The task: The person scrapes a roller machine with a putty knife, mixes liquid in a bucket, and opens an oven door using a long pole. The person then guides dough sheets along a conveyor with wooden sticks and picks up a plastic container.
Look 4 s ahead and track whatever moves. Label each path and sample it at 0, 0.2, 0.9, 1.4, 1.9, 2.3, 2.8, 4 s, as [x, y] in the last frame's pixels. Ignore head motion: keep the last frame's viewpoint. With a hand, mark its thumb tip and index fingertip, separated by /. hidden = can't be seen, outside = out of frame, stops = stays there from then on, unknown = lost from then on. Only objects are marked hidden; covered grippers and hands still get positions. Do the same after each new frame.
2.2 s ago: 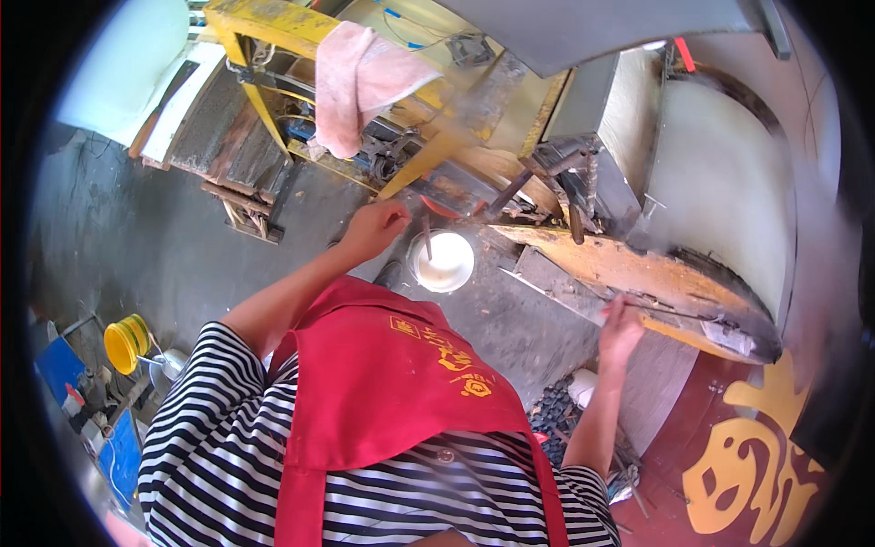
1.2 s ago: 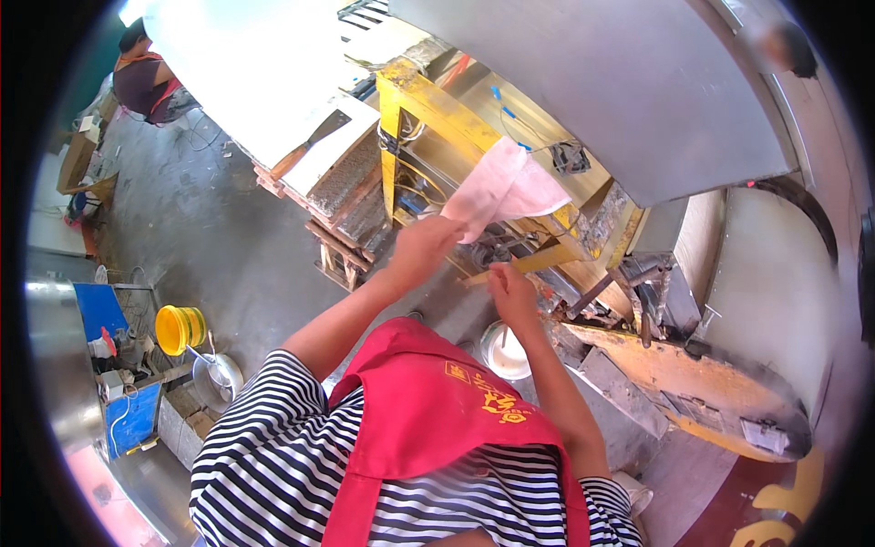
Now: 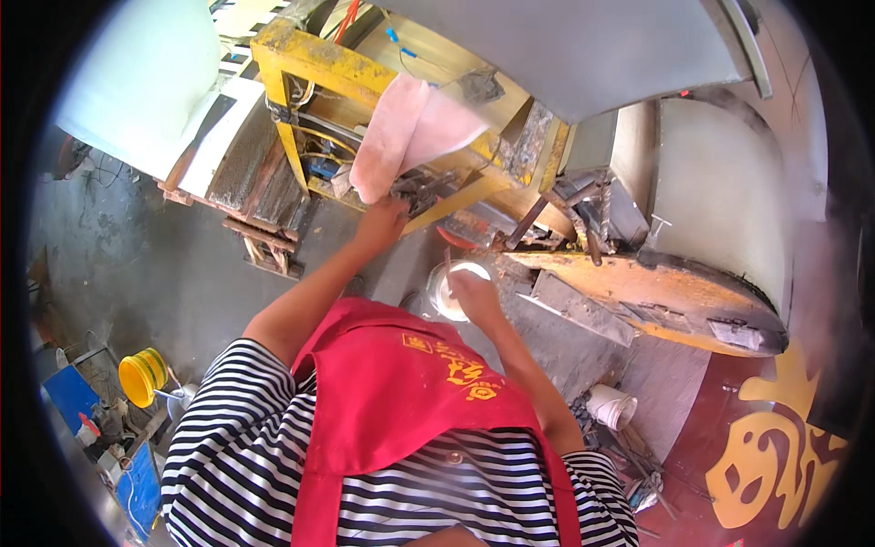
left hand: [406, 217]/[402, 214] [394, 223]/[387, 226] [372, 154]/[364, 146] [348, 196]/[341, 179] unknown
right hand: [453, 283]/[453, 278] [455, 282]/[457, 284] [481, 269]/[482, 272] [511, 277]/[511, 278] [516, 265]/[515, 262] [523, 284]/[523, 270] [476, 252]/[477, 244] [479, 383]/[479, 381]

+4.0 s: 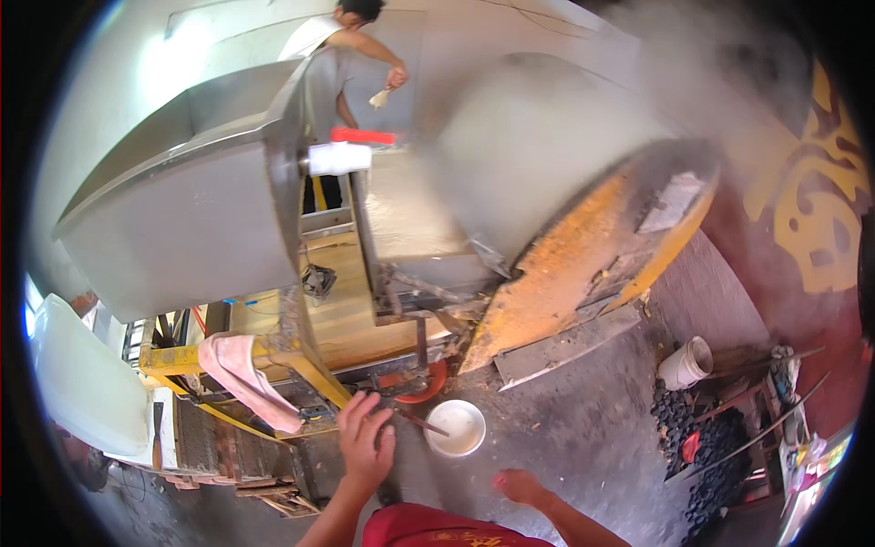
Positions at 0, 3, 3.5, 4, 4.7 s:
long-handled shovel: hidden [689, 449] [668, 400] [686, 354] [681, 354]
metal oven door: [670, 202] [670, 202] [670, 202] [670, 202] [718, 224]
left hand: [387, 429]/[387, 415] [685, 475]/[680, 470] [708, 451]/[707, 454] [689, 402]/[682, 402] [702, 441]/[692, 441]

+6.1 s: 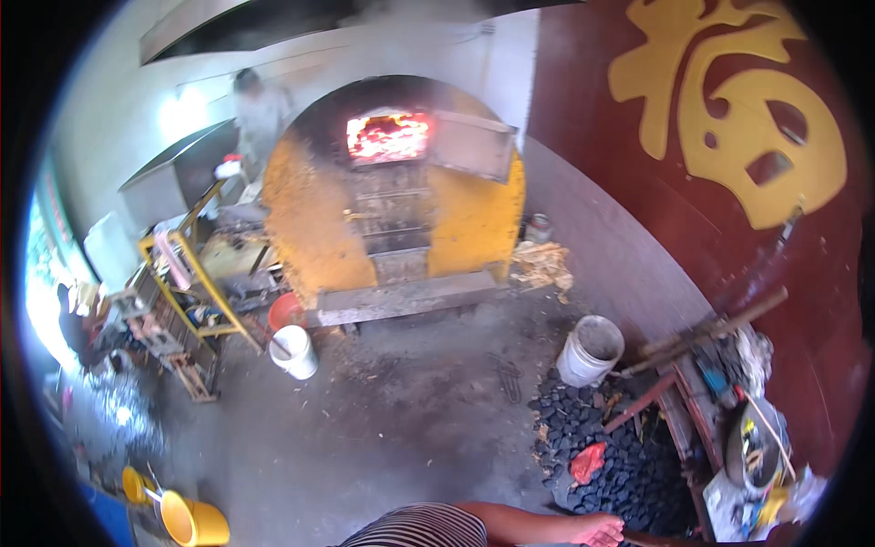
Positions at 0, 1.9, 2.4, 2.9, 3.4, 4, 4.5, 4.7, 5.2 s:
long-handled shovel: [648, 539] hidden [780, 405] [786, 383] [779, 369] hidden hidden hidden hidden
left hand: [620, 519]/[621, 527] outside [456, 533]/[456, 529] [448, 521]/[450, 520] [445, 530]/[448, 528] outside [433, 536]/[431, 539] [414, 544]/[411, 544] outside

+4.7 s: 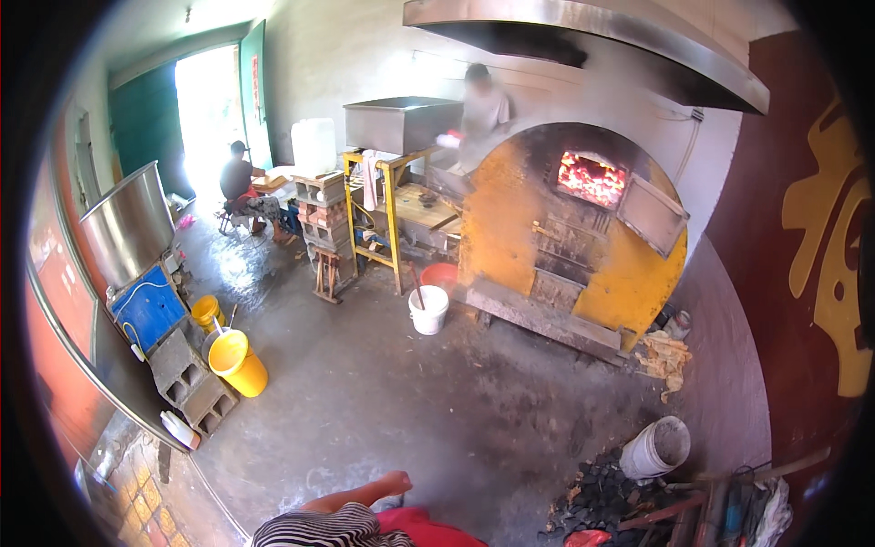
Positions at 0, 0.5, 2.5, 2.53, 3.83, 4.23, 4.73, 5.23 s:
left hand: [410, 486]/[405, 486] [337, 449]/[338, 451] [224, 370]/[224, 372] [224, 372]/[225, 375] [247, 327]/[246, 318] [253, 310]/[249, 301] [267, 289]/[265, 285] [268, 286]/[268, 283]
right hand: outside [534, 517]/[544, 511] [313, 327]/[319, 328] [313, 331]/[319, 332] [352, 326]/[354, 331] [336, 312]/[340, 316] [336, 299]/[340, 303] [346, 282]/[349, 285]

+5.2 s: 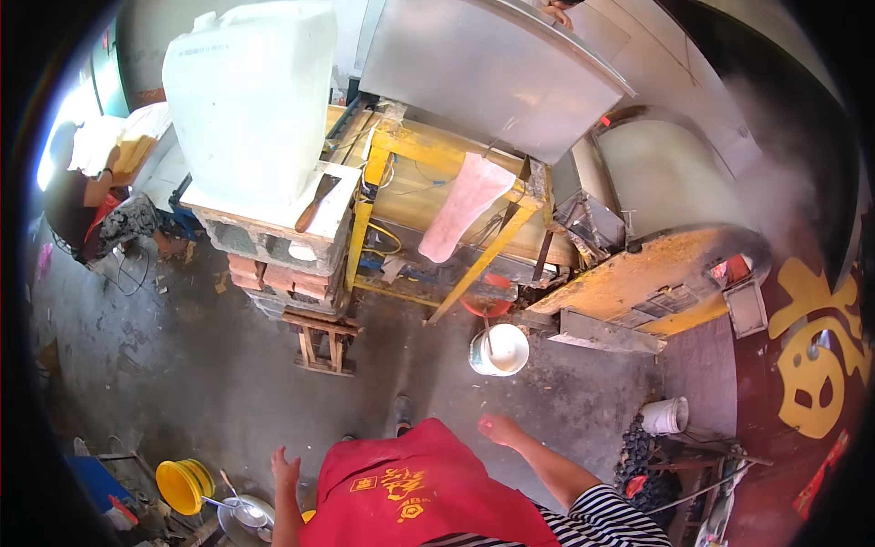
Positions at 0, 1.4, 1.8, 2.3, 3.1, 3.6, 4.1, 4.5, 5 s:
wooden stick with cloth-wrapped end: [541, 256] [541, 256] [541, 256] [541, 256] [540, 253] [550, 274] [538, 295] [542, 282] [543, 275]
left hand: [296, 460]/[281, 446] [315, 472]/[302, 459] [311, 452]/[297, 437] [307, 473]/[293, 461] [365, 429]/[351, 417] [396, 386]/[387, 371] [514, 329]/[511, 317] [534, 333]/[531, 311] [544, 318]/[537, 295]
right hand: [481, 430]/[480, 425] [496, 446]/[496, 445] [483, 449]/[482, 446] [486, 462]/[486, 457] [529, 266]/[542, 259] [538, 284]/[538, 286] [502, 341]/[501, 343] [515, 328]/[513, 334] [527, 312]/[522, 317]

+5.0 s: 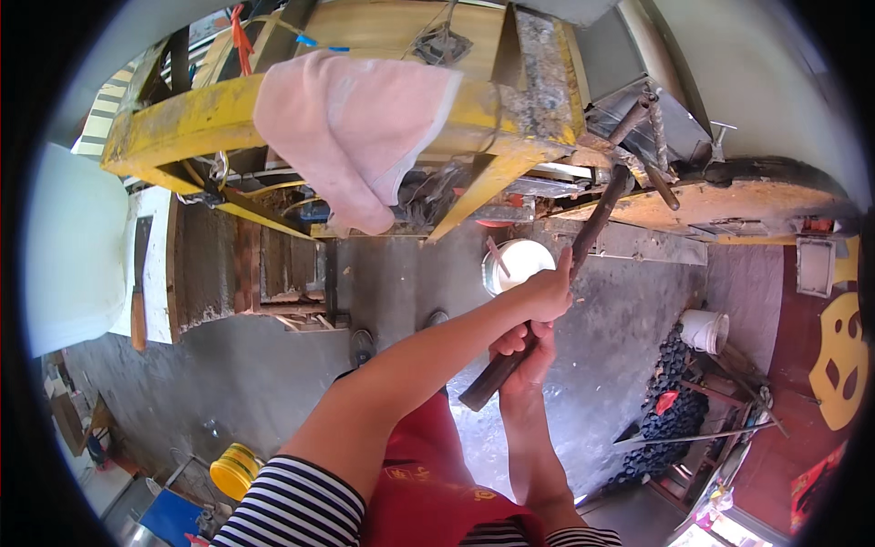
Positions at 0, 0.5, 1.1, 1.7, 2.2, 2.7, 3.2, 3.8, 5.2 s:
wooden stick with cloth-wrapped end: [563, 276] [542, 292] [527, 275] [520, 290] [518, 299] [531, 289] [539, 279] [536, 283] [495, 374]
left hand: [568, 300]/[559, 252] [557, 316]/[554, 267] [562, 286]/[557, 239] [561, 310]/[560, 261] [556, 325]/[557, 276] [563, 309]/[562, 260] [572, 288]/[568, 242] [570, 292]/[564, 244] [498, 453]/[500, 438]
right hand: [534, 324]/[524, 331] [522, 344]/[509, 352] [529, 311]/[515, 325] [527, 334]/[516, 344] [526, 341]/[511, 352] [534, 331]/[520, 341] [550, 308]/[537, 318] [545, 317]/[532, 321] [473, 515]/[483, 508]

